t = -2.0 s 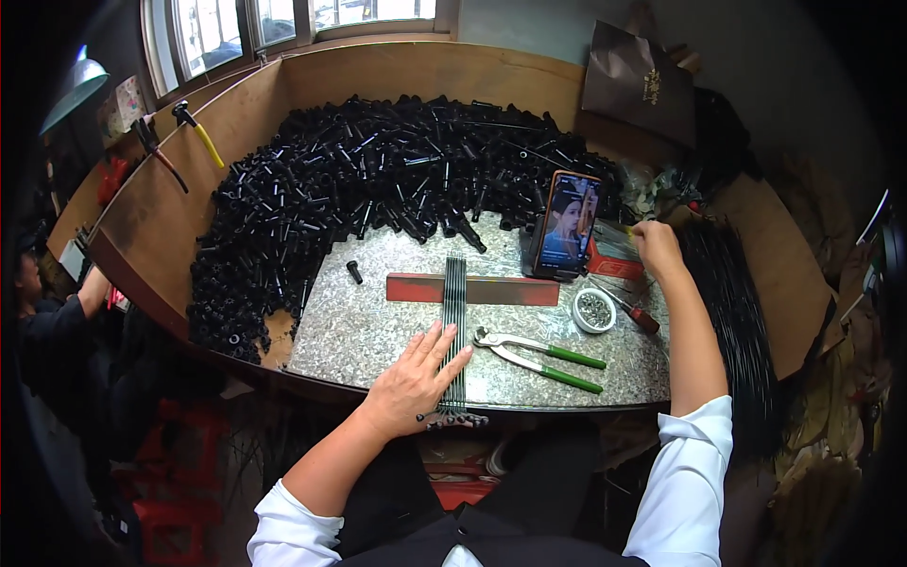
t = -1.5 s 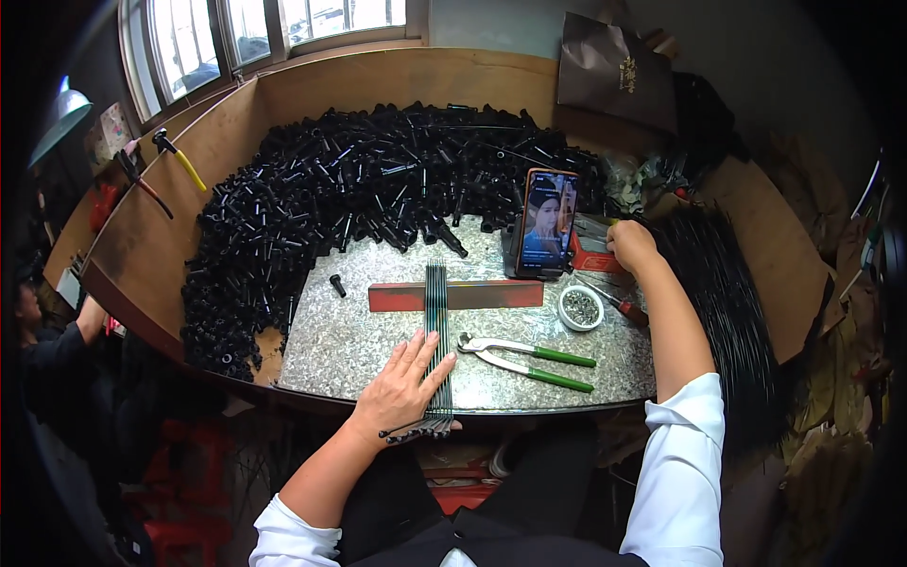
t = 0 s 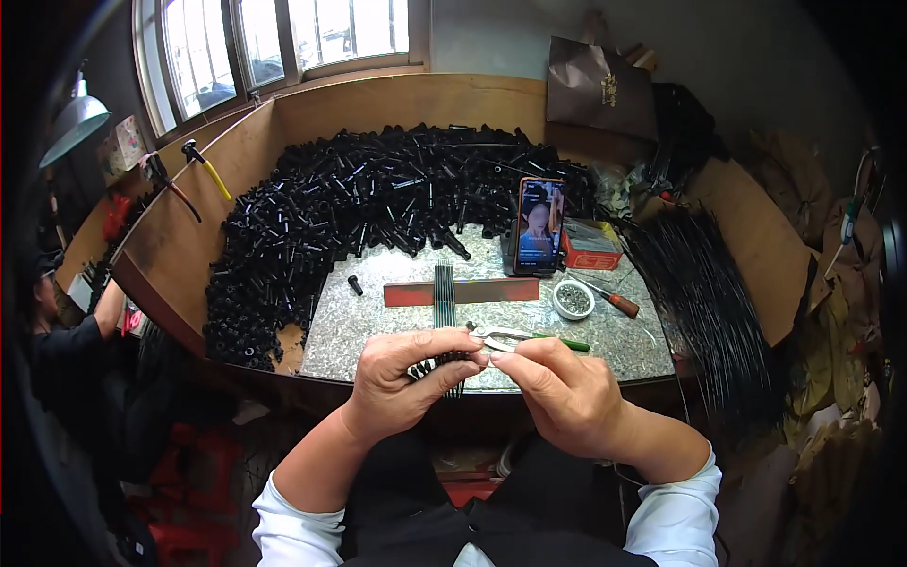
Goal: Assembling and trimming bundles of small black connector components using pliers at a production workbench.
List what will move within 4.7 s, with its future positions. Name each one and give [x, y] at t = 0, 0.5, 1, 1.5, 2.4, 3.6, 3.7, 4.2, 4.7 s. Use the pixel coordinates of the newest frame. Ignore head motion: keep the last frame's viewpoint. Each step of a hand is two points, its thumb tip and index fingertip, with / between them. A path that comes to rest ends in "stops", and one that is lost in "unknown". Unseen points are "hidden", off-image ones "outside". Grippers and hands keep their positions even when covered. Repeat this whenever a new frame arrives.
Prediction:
bundle of thin black ribs: [445, 340] [447, 340] [441, 341] [436, 335] [441, 362] [460, 332] [413, 346] [423, 406] [583, 338]
thin silver tie wire: [486, 354] [482, 354] [473, 360] [476, 357] [427, 375] hidden hidden hidden hidden
left hand: [473, 371]/[477, 343] [469, 369]/[475, 357] [470, 367]/[472, 354] [476, 368]/[477, 354] [482, 410]/[482, 366] [486, 357]/[468, 362] [434, 327]/[433, 331] [392, 383]/[406, 382] [486, 467]/[498, 459]
right hand: [529, 373]/[501, 351] [530, 374]/[493, 351] [525, 379]/[487, 348] [531, 359]/[500, 338] [492, 391]/[472, 356] unknown

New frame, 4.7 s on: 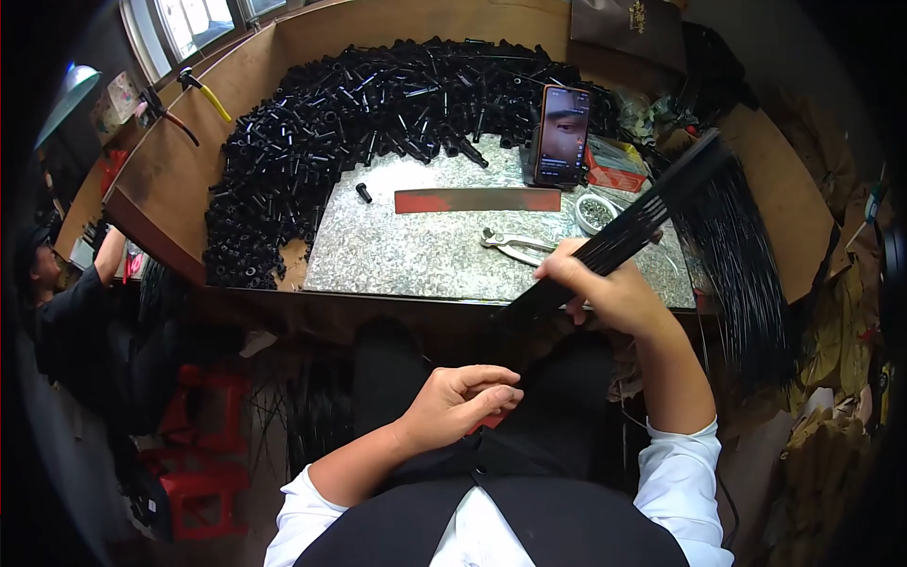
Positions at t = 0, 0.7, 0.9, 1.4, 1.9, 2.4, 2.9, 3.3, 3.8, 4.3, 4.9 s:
bundle of thin black ribs: [612, 247] [503, 336] [501, 329] [539, 340] [483, 346] [476, 347] [481, 347] [472, 349] stops
short black plastic cap: [363, 193] [363, 193] [363, 193] [363, 193] [363, 193] [363, 193] [363, 193] [363, 193] [367, 192] [380, 198] [432, 263]
thin silver tie wire: hidden [457, 304] [458, 302] [459, 298] [460, 295] [445, 279] [457, 289] [458, 297] hidden hidden [452, 298]
left hand: [501, 388]/[514, 379] [446, 281]/[452, 249] [493, 271]/[477, 181] [537, 332]/[545, 256] [449, 305]/[431, 269] [445, 280]/[455, 270] [452, 290]/[459, 290] [443, 291]/[445, 274] [356, 207]/[366, 186] [384, 207]/[385, 193] [427, 263]/[433, 241]
right hand: [553, 262]/[547, 279] [469, 383]/[475, 383] [464, 373]/[481, 378] [492, 359]/[461, 336] [477, 326]/[472, 330] [470, 328]/[466, 332] [473, 326]/[460, 323] [466, 329]/[454, 328] [473, 324]/[466, 336] [467, 330]/[459, 340] [467, 320]/[458, 333]

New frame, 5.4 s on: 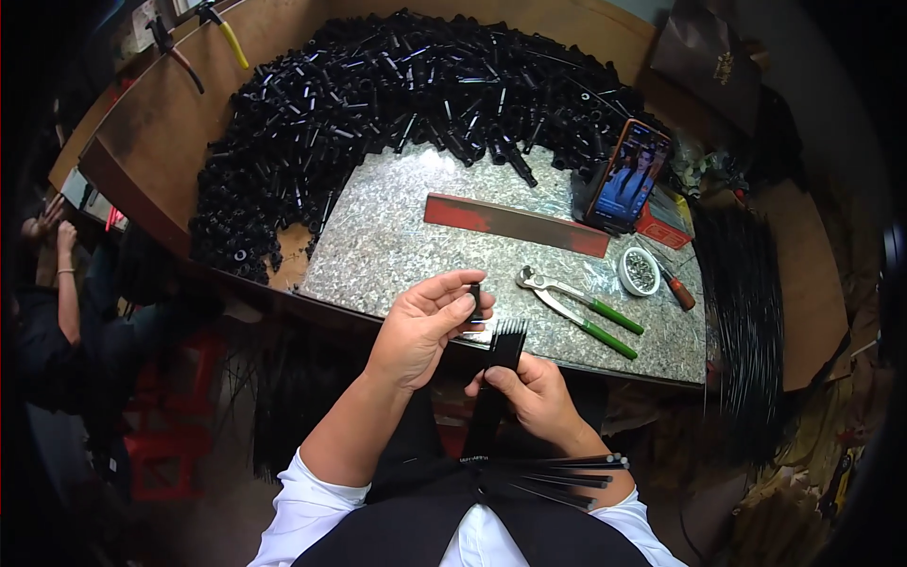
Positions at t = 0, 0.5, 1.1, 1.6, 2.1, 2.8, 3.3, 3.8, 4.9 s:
short black plastic cap: [475, 302] [483, 305] [484, 303] [485, 302] [488, 307] [483, 318] [496, 318] [488, 314] [490, 313]
left hand: [469, 299]/[480, 273] [477, 298]/[490, 276] [480, 301]/[493, 274] [481, 298]/[491, 273] [480, 305]/[497, 280] [466, 326]/[479, 313] [488, 350]/[501, 321] [485, 343]/[493, 311] [471, 333]/[490, 324]
right hand: [490, 370]/[477, 379] [495, 370]/[483, 375] [495, 368]/[481, 376] [494, 369]/[480, 379] [494, 370]/[480, 378] [483, 377]/[474, 381] [487, 377]/[477, 378] [479, 380]/[482, 375] [477, 377]/[499, 384]

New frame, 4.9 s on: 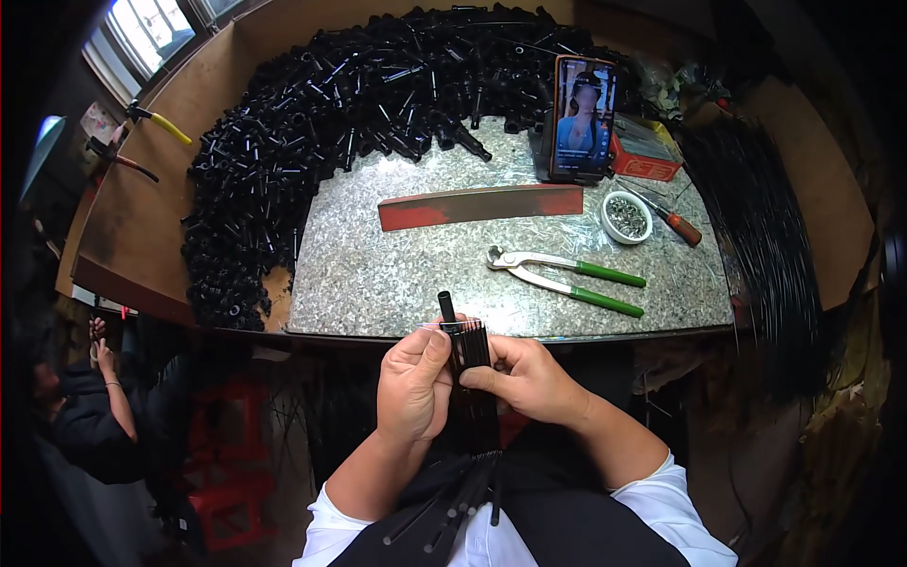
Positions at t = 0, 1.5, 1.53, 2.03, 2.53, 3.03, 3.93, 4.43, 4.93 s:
short black plastic cap: [448, 310] [445, 308] [445, 307] [448, 305] [448, 312] [453, 310] [460, 317] [464, 314] [490, 318]
long black plastic runner sleeve: [473, 146] [473, 146] [473, 146] [473, 146] [473, 146] [473, 146] [463, 141] [439, 181] [476, 272]
thin silver tie wire: [448, 326] [446, 321] [446, 320] [448, 318] [447, 326] [455, 325] [460, 330] [461, 329] [477, 323]
left hand: [437, 335]/[460, 319] [430, 323]/[466, 310] [429, 324]/[465, 309] [429, 323]/[464, 308] [425, 327]/[468, 315] [434, 326]/[472, 316] [441, 329]/[488, 310] [448, 331]/[491, 309] [470, 330]/[513, 314]
right hand: [463, 374]/[491, 376] [462, 369]/[467, 378] [461, 369]/[467, 378] [462, 369]/[463, 376] [461, 369]/[469, 382] [466, 368]/[465, 369] [485, 156]/[468, 151] [437, 185]/[440, 172] [479, 261]/[463, 226]

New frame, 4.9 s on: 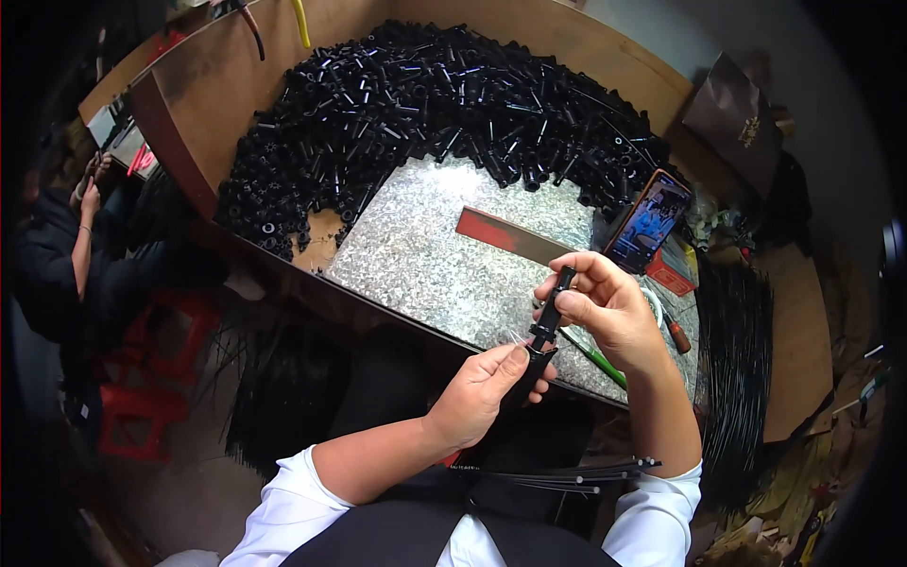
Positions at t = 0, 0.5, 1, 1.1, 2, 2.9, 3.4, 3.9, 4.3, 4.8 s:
bundle of thin black ribs: [510, 401] [513, 396] [515, 397] [515, 397] [512, 392] [505, 406] [504, 415] [486, 399] [438, 388] [442, 422]
long black plastic runner sleeve: [554, 303] [542, 311] [545, 315] [544, 316] [542, 316] [547, 323] [550, 327] [514, 312] [452, 289] [462, 344]
thin silver tie wire: [524, 344] [523, 344] [525, 347] [525, 348] [515, 340] [515, 348] [513, 349] [483, 341] [464, 328] [472, 365]
right hand: [562, 296]/[554, 263] [548, 313]/[547, 272] [553, 312]/[548, 268] [553, 312]/[549, 265] [545, 314]/[546, 284] [531, 370]/[536, 345] [525, 375]/[528, 344] [495, 363]/[501, 360] [452, 350]/[441, 360] [460, 383]/[448, 403]

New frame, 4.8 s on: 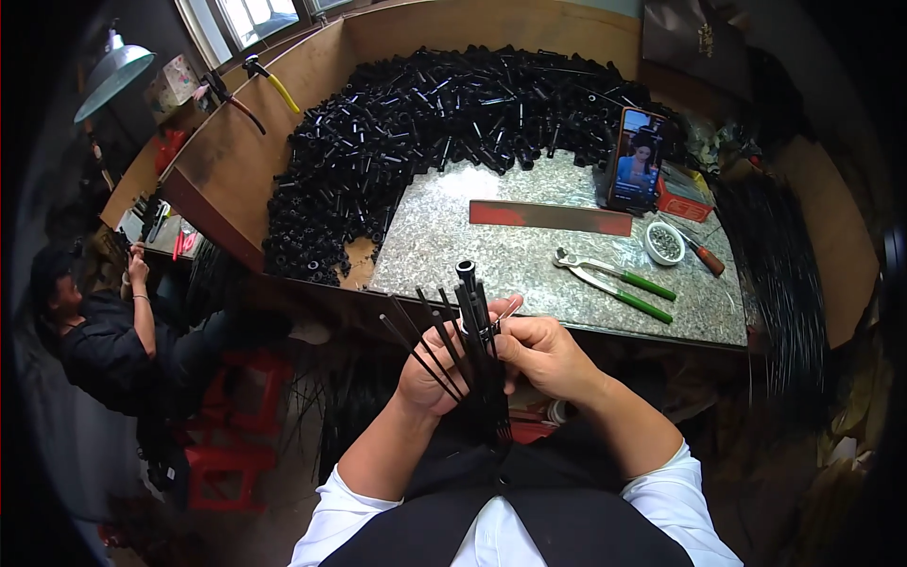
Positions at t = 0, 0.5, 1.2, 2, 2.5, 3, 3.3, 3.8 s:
bundle of thin black ribs: [482, 380] [508, 382] [455, 363] [439, 377] [421, 344] [412, 343] [403, 342] [419, 342]
long black plastic runner sleeve: [472, 299] [502, 304] [447, 274] [424, 310] [403, 298] [397, 316] [395, 326] [414, 330]
thin silver tie wire: [496, 323] [527, 330] [481, 311] [461, 329] [441, 323] [436, 337] [432, 339] [451, 339]
left hand: [455, 333]/[494, 312] [490, 335]/[528, 307] [437, 320]/[441, 289] [437, 346]/[435, 321] [451, 330]/[415, 295] [438, 336]/[424, 320] [436, 335]/[426, 329] [457, 342]/[444, 329]
right hand: [489, 340]/[486, 363] [518, 354]/[516, 370] [460, 328]/[466, 326] [446, 356]/[458, 359] [441, 343]/[457, 342] [441, 348]/[452, 349] [436, 350]/[447, 353] [465, 354]/[473, 345]

